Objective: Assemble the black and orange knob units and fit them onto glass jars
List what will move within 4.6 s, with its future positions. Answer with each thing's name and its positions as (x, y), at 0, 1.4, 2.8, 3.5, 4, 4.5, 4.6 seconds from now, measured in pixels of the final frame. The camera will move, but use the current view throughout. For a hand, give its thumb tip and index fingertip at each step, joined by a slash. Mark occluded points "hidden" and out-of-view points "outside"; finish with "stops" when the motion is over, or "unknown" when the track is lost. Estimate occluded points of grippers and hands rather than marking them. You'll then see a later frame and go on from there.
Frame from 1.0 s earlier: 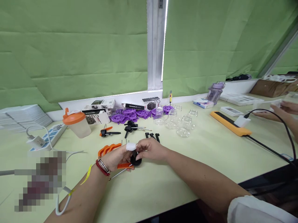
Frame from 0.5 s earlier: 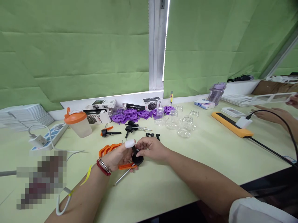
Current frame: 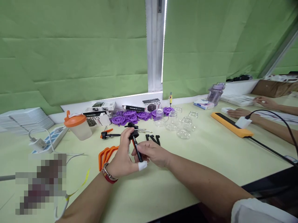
black knob unit with orange lever: (134, 136) (108, 132) (111, 135) (114, 134) (111, 134) stops
right hand: (138, 145)/(135, 157) (140, 145)/(137, 134) (138, 152)/(134, 143) (139, 152)/(136, 147) (146, 134)/(141, 131) (143, 128)/(142, 132) (142, 127)/(141, 130)

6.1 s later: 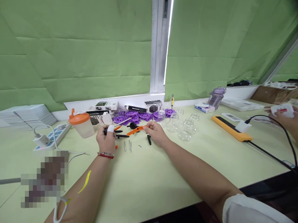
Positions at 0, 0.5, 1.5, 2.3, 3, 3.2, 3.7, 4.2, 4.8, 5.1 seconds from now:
black knob with metal rod: (107, 131) (123, 135) (133, 141) (140, 144) (135, 142) (128, 137) (125, 135) (124, 136) (135, 139) (140, 144)
orange bent lever: (135, 130) (154, 137) (155, 140) (149, 144) (141, 138) (134, 133) (130, 131) (130, 131) (141, 136) (147, 141)
small metal pin: (129, 145) (129, 145) (129, 145) (129, 145) (129, 145) (129, 145) (129, 145) (129, 144) (142, 129) (141, 133)
left hand: (112, 126)/(111, 127) (130, 130)/(129, 131) (141, 139)/(137, 137) (149, 146)/(142, 140) (134, 134)/(139, 135) (127, 130)/(130, 132) (123, 129)/(127, 130) (123, 129)/(126, 130) (134, 132)/(139, 131) (139, 135)/(146, 136)
right hand: (143, 128)/(147, 128) (155, 125)/(158, 128) (150, 133)/(151, 132) (145, 140)/(141, 142) (149, 134)/(146, 131) (151, 134)/(148, 133) (133, 153)/(131, 153) (131, 155)/(132, 156) (146, 126)/(144, 127) (142, 130)/(143, 129)

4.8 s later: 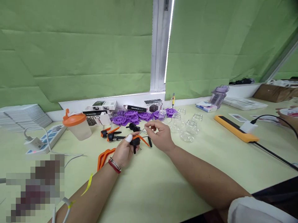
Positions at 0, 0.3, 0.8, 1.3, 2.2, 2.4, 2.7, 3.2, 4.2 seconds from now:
black knob with metal rod: (135, 142) (140, 147) (144, 151) (139, 146) (141, 150) (138, 145) (134, 142) stops
orange bent lever: (142, 138) (147, 144) (150, 148) (144, 141) (142, 139) (142, 138) (138, 134) (135, 133) (135, 133)
black plastic spout: (161, 143) (161, 143) (161, 143) (161, 143) (161, 143) (161, 143) (161, 142) (153, 136) (150, 143)
small metal pin: (142, 131) (141, 135) (142, 140) hidden hidden hidden hidden hidden hidden
left hand: (133, 134)/(139, 133) (139, 138)/(146, 138) (142, 141)/(147, 145) (139, 138)/(142, 141) (147, 146)/(148, 145) (144, 142)/(144, 140) (141, 139)/(138, 136) (139, 138)/(136, 135) (140, 141)/(136, 137)
right hand: (147, 128)/(144, 129) (142, 132)/(143, 131) (141, 138)/(144, 136) (139, 147)/(137, 144) (145, 146)/(139, 148) (151, 130)/(149, 129) (161, 142)/(165, 141) (155, 141)/(156, 141) (149, 148)/(147, 144)

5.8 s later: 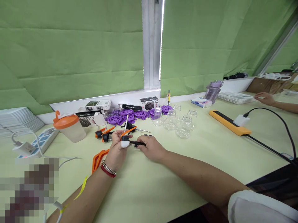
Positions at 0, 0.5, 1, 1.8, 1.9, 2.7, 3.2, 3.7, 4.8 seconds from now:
black knob with metal rod: (125, 139) (126, 136) (128, 131) (131, 132) (131, 132) (130, 134) (130, 150) (133, 159) (133, 160)
orange bent lever: (129, 131) (129, 130) (125, 131) hidden hidden hidden (122, 159) (121, 165) (120, 165)
black plastic spout: (139, 144) (139, 144) (137, 142) (138, 151) (139, 152) (136, 150) (133, 151) (131, 152) (132, 153)
left hand: (129, 141)/(122, 132) (127, 136)/(124, 130) (136, 142)/(126, 123) (144, 158)/(130, 125) (144, 159)/(131, 125) (140, 155)/(130, 126) (128, 140)/(134, 137) (133, 146)/(139, 146) (134, 146)/(136, 153)
right hand: (139, 146)/(137, 146) (137, 147)/(137, 145) (135, 146)/(138, 144) (133, 149)/(136, 148) (133, 148)/(136, 148) (136, 140)/(136, 145) (136, 148)/(137, 148) (135, 147)/(139, 150) (135, 154)/(134, 152)

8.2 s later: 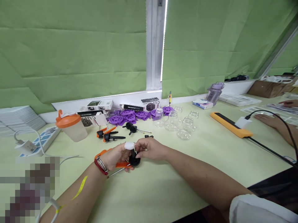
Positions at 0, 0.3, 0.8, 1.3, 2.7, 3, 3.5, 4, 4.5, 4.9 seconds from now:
black knob with metal rod: (134, 160) (134, 160) (134, 160) (134, 160) (131, 133) (127, 132) (108, 130) (112, 132) (116, 133) (116, 132)
orange bent lever: (122, 165) (122, 165) (122, 164) (122, 165) hidden (133, 126) (110, 121) (112, 125) (116, 127) (117, 127)
black plastic spout: (133, 152) (133, 152) (132, 152) (133, 153) (137, 151) (142, 142) (120, 128) (122, 132) stops
left hand: (135, 145)/(138, 155) (135, 145)/(137, 154) (135, 145)/(139, 154) (136, 145)/(141, 152) (144, 158)/(134, 129) (136, 143)/(128, 127) (112, 132)/(110, 123) (113, 135)/(114, 127) (115, 137)/(112, 127) (114, 137)/(112, 130)
right hand: (136, 159)/(139, 152) (136, 159)/(138, 152) (135, 159)/(139, 153) (135, 160)/(141, 152) (137, 147)/(137, 156) (138, 145)/(143, 149) (143, 138)/(140, 134) (151, 131)/(148, 129) (150, 133)/(149, 134) (150, 133)/(150, 135)

